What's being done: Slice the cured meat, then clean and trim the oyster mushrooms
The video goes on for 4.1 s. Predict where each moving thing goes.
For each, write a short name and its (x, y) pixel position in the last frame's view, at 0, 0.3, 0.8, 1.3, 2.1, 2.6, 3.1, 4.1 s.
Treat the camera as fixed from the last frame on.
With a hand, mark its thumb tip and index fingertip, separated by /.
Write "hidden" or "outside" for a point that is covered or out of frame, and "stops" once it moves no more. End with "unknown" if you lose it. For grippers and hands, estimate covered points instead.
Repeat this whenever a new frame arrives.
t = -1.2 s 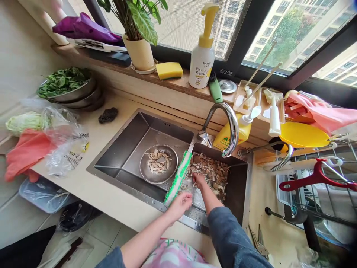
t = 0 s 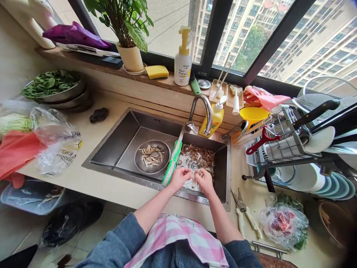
handful of oyster mushroom pieces: (195, 174) (201, 179) (194, 178) (199, 180) (216, 157) (211, 163) (171, 166) (154, 154)
left hand: (193, 173)/(191, 172) (191, 170)/(188, 168) (194, 174)/(194, 168) (198, 184)/(200, 182) (196, 189)/(200, 183) (197, 191)/(200, 189) (188, 196)/(191, 198) (190, 185)/(190, 182)
right hand: (197, 174)/(198, 176) (201, 174)/(200, 175) (195, 172)/(194, 169) (201, 166)/(200, 165) (223, 148)/(217, 160) (215, 154)/(213, 163) (177, 151)/(170, 159) unknown

